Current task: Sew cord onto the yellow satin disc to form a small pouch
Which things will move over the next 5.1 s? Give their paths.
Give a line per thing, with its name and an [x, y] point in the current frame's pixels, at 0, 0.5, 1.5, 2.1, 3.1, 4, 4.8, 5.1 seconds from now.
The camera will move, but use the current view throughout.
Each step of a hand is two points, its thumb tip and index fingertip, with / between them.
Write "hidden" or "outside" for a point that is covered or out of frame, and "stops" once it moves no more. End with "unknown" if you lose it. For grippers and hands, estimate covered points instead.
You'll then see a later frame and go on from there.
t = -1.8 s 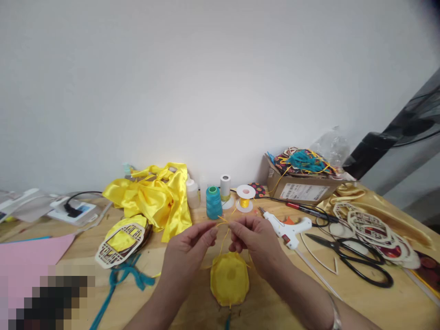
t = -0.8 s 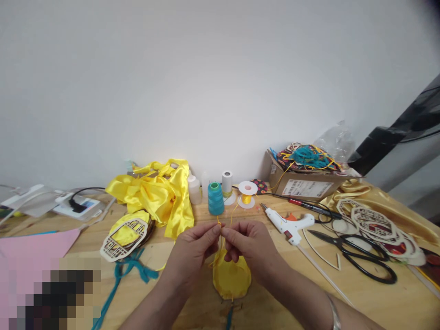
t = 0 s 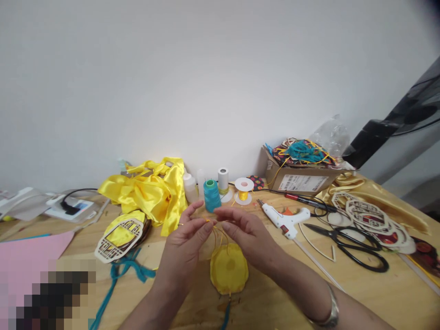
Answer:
thin yellow cord: [213, 225] [212, 225] [212, 229] [217, 232] [215, 217] [184, 226] [218, 268] [207, 244]
left hand: [211, 222]/[214, 221] [206, 220]/[208, 219] [224, 232]/[224, 222] [229, 233]/[231, 241] [221, 213]/[221, 218] [184, 227]/[182, 233] [226, 271]/[227, 282] [213, 241]/[216, 249]
right hand: [219, 224]/[213, 215] [218, 230]/[214, 240] [226, 227]/[222, 235] [232, 218]/[230, 225] [363, 253]/[340, 243] [252, 193]/[246, 185] [252, 183]/[248, 169] [234, 189]/[238, 185]

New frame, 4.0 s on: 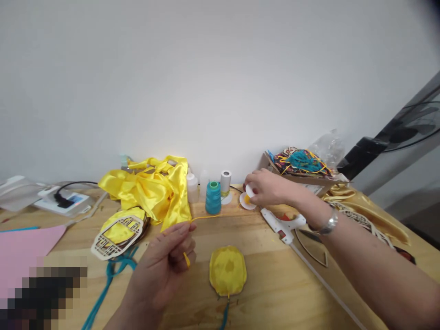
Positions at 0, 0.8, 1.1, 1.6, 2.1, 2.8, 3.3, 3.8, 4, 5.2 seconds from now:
thin yellow cord: [190, 225] [221, 269] [210, 246] [210, 244] [209, 241] [211, 243] [209, 240] [198, 231] [196, 228] [209, 240]
white spool of yellow cord: [249, 196] [252, 189] [240, 193] stops
large black scissors: [323, 239] [323, 239] [323, 239] [323, 239] [323, 239] [335, 248] [301, 277] [250, 260] [250, 262] [250, 257]
left hand: [190, 227]/[188, 233] [230, 273]/[230, 283] [217, 243]/[219, 251] [216, 240]/[219, 248] [215, 239]/[217, 246] [218, 239]/[219, 246] [215, 238]/[216, 244] [204, 228]/[206, 234] [201, 226]/[201, 232] [217, 239]/[220, 244]
right hand: [254, 197]/[248, 189] [256, 188]/[252, 174] [236, 192]/[240, 189] [234, 190]/[243, 189] unknown

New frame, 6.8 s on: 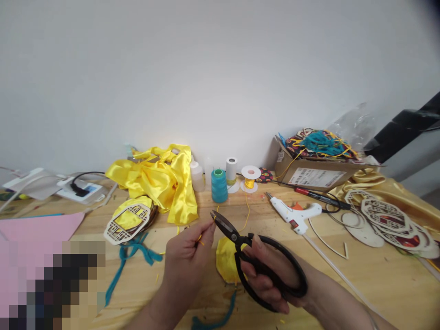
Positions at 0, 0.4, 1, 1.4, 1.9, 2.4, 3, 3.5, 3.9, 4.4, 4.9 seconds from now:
thin yellow cord: [208, 228] [212, 222] [216, 228] [211, 243] [218, 244] [219, 246] [228, 239] [231, 236] [234, 234] stops
large black scissors: [252, 252] [295, 246] [371, 256] [378, 257] stops
left hand: [214, 228]/[222, 224] [214, 224]/[217, 224] [224, 228]/[226, 228] [229, 239]/[222, 216] [224, 248]/[231, 218] [226, 249]/[236, 225] [222, 232]/[236, 229] [232, 236]/[236, 247] [234, 236]/[237, 245] [232, 235]/[237, 241] [231, 237]/[230, 247]
right hand: [249, 233]/[250, 274] [296, 262]/[310, 266] [347, 241]/[338, 239] [222, 247]/[213, 247] [220, 249]/[214, 252] [222, 247]/[218, 256] [238, 227]/[240, 238] [233, 232]/[237, 240] [234, 235]/[236, 242] [235, 233]/[237, 239] [235, 231]/[233, 230]

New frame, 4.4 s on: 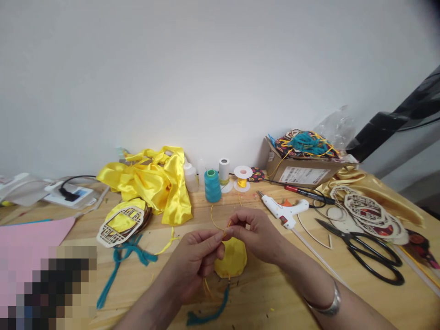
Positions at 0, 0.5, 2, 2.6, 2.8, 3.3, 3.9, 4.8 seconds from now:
left hand: [224, 232]/[229, 238] [223, 234]/[223, 244] [223, 233]/[224, 243] [224, 234]/[225, 242] [225, 233]/[226, 241] [225, 235]/[227, 242] [222, 231]/[224, 235] [219, 227]/[220, 234]
right hand: [227, 230]/[229, 236] [227, 228]/[225, 228] [225, 231]/[225, 233] [227, 225]/[229, 229] [228, 223]/[231, 228] [231, 219]/[233, 224] [225, 228]/[224, 231] [224, 231]/[222, 231]

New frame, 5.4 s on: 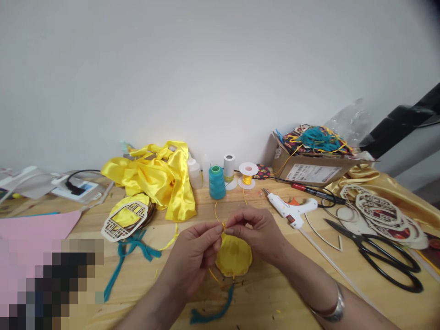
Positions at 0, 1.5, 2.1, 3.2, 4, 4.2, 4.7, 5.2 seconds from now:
left hand: [225, 226]/[226, 231] [226, 227]/[229, 235] [230, 231]/[233, 237] [227, 231]/[231, 240] [226, 238]/[233, 232] [226, 236]/[231, 232] stops

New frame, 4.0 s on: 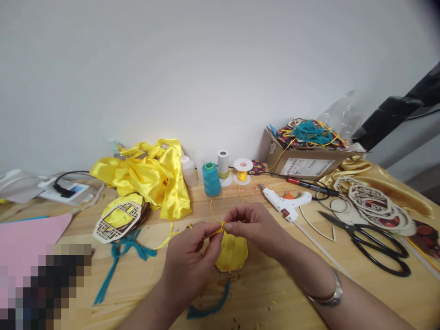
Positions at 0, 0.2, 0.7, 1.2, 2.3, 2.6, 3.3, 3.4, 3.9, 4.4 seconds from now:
left hand: [220, 234]/[227, 228] [220, 233]/[226, 229] [221, 230]/[225, 228] [222, 230]/[224, 231] [225, 236]/[230, 232] [224, 234]/[229, 238] [220, 230]/[225, 234] [219, 228]/[225, 233] [221, 225]/[229, 224] [223, 229]/[229, 231]
right hand: [222, 229]/[224, 228] [222, 229]/[224, 227] [223, 226]/[223, 226] [223, 227]/[222, 226] [226, 228]/[225, 231] [226, 227]/[227, 230] [226, 215]/[228, 223] [225, 215]/[225, 225] [227, 217]/[229, 221] [225, 220]/[229, 220]

